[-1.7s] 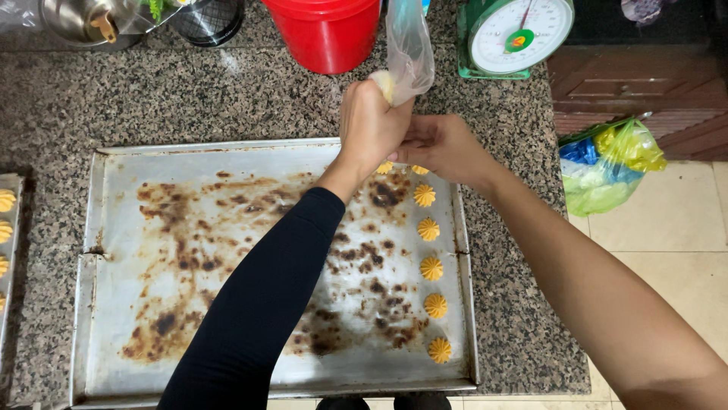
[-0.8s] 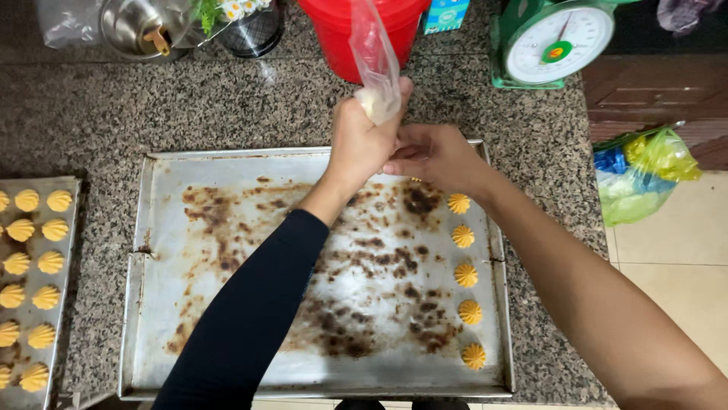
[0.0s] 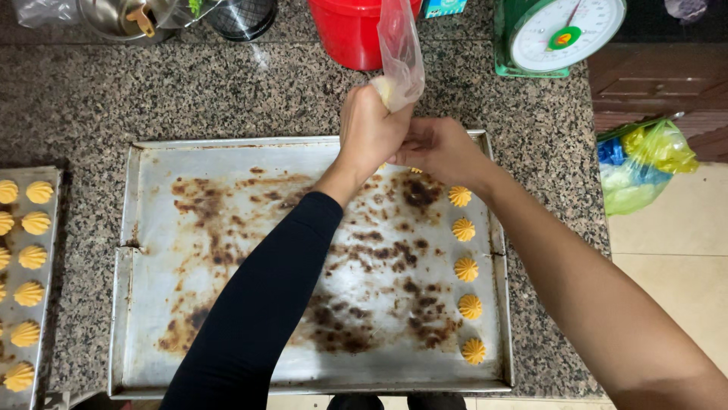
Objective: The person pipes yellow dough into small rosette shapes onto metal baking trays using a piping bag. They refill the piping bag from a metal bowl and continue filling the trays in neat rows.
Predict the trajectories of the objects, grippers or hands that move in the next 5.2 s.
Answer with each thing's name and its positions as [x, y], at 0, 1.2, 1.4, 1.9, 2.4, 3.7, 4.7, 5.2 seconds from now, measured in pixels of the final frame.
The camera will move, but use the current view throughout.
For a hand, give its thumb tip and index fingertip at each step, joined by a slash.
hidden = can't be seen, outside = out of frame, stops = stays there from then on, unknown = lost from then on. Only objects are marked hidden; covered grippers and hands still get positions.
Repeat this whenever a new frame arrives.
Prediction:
clear plastic piping bag with yellow dough: [392, 85] [366, 66] [328, 67] [344, 89] [353, 86] [308, 75] [320, 86] [323, 83]
left hand: [413, 93]/[405, 99] [403, 61]/[397, 99] [367, 44]/[373, 97] [369, 80]/[367, 85] [368, 96]/[361, 98] [340, 63]/[349, 93] [337, 76]/[339, 96] [339, 73]/[337, 93]
right hand: [394, 159]/[389, 141] [385, 153]/[379, 128] [363, 156]/[358, 136] [355, 158]/[349, 137] [359, 157]/[355, 138] [345, 155]/[339, 136] [333, 157]/[331, 146] [333, 158]/[332, 146]

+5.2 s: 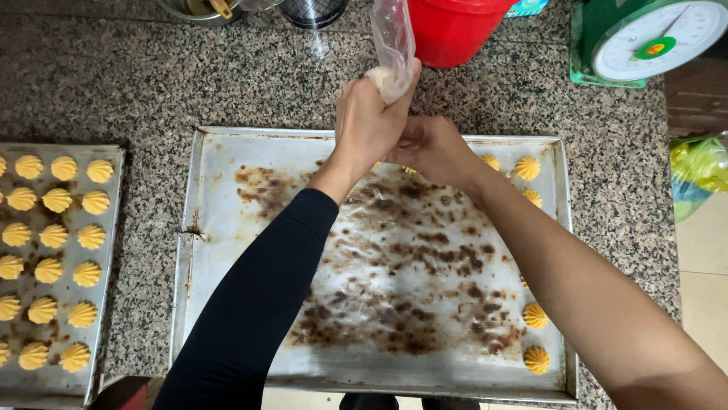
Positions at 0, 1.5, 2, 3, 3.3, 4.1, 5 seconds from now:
clear plastic piping bag with yellow dough: [389, 77] [608, 212] outside outside [435, 362] [359, 143] [357, 125]
left hand: [418, 68]/[405, 89] [600, 272]/outside outside outside/[524, 408] outside/[568, 353] [400, 157]/[379, 155] [389, 120]/[378, 141]
right hand: [385, 156]/[382, 144] [715, 216]/[584, 170] outside outside [459, 253]/[430, 244] [356, 197]/[358, 165] [369, 186]/[369, 172]

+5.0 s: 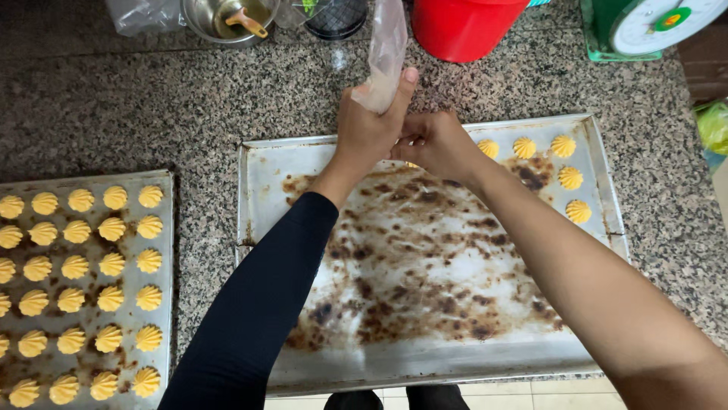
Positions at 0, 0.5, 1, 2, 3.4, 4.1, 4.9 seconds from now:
clear plastic piping bag with yellow dough: [378, 89] [384, 90] [387, 91] [327, 84] [343, 90] [280, 90] [302, 99]
left hand: [413, 73]/[401, 101] [419, 74]/[402, 106] [420, 73]/[403, 102] [372, 70]/[370, 104] [375, 74]/[366, 114] [324, 63]/[328, 87] [326, 83]/[327, 117]
right hand: [395, 152]/[392, 138] [395, 152]/[394, 139] [394, 154]/[393, 141] [362, 159]/[370, 151] [361, 153]/[357, 137] [331, 148]/[344, 144] [324, 160]/[326, 143]

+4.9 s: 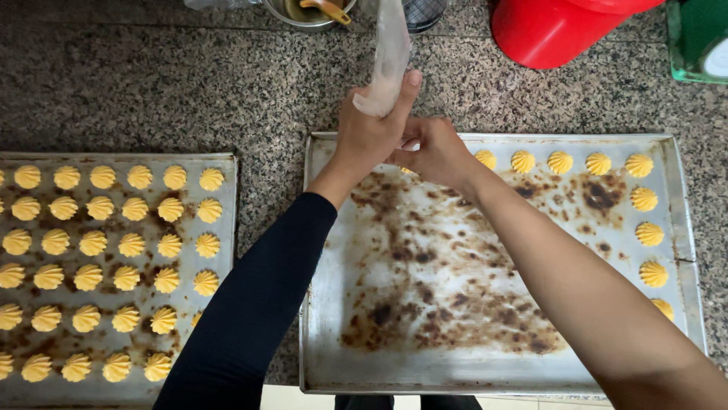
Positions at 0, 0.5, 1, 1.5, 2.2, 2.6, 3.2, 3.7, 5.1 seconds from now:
clear plastic piping bag with yellow dough: [379, 93] [380, 91] [384, 89] [343, 79] [331, 89] [335, 90] [338, 90] [344, 87] outside
left hand: [419, 81]/[405, 115] [417, 75]/[406, 114] [420, 73]/[405, 111] [392, 61]/[394, 82] [359, 84]/[361, 86] [362, 79]/[364, 96] [364, 79]/[364, 99] [374, 76]/[374, 99] outside
right hand: [386, 157]/[389, 141] [387, 157]/[388, 142] [392, 155]/[392, 140] [374, 144]/[385, 135] [353, 165]/[350, 146] [355, 164]/[354, 145] [358, 163]/[356, 143] [360, 163]/[361, 144] outside

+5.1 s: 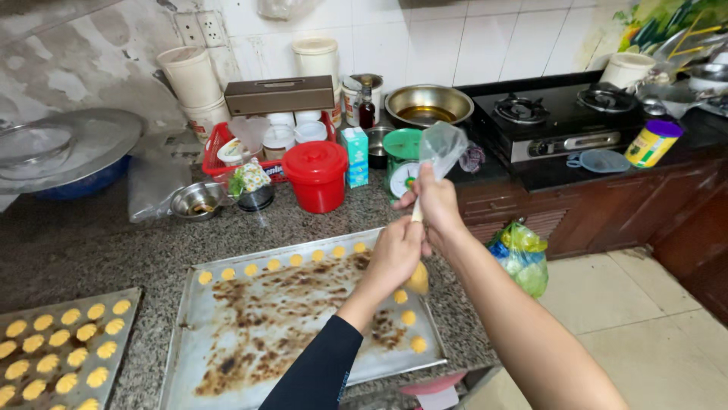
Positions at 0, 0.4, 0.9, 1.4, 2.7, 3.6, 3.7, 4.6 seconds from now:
clear plastic piping bag with yellow dough: [420, 212] [414, 204] [367, 184] [363, 193] [352, 189] [364, 197] stops
left hand: [415, 223]/[420, 240] [407, 233]/[418, 248] [378, 210]/[388, 235] [381, 219]/[363, 160] [376, 177]/[377, 196] [381, 180]/[379, 186] stops
right hand: [427, 162]/[415, 192] [434, 138]/[420, 165] [356, 156]/[354, 166] [370, 194]/[363, 193] [379, 230]/[376, 217] [383, 238]/[379, 225] stops

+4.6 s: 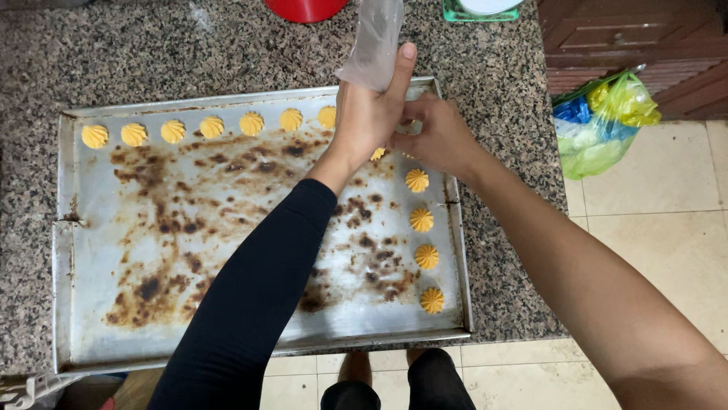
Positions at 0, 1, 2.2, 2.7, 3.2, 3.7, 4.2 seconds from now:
clear plastic piping bag with yellow dough: [370, 65] [320, 80] [335, 82] [338, 80] [320, 76] [296, 85] [299, 84]
left hand: [410, 49]/[402, 53] [370, 58]/[373, 98] [375, 67]/[353, 23] [377, 64]/[353, 19] [365, 49]/[366, 56] [338, 72]/[346, 79] [340, 73]/[343, 76]
right hand: [389, 144]/[386, 119] [363, 158]/[366, 127] [368, 155]/[362, 127] [366, 152]/[360, 125] [347, 147]/[356, 127] [341, 164]/[341, 141] [337, 165]/[342, 143]

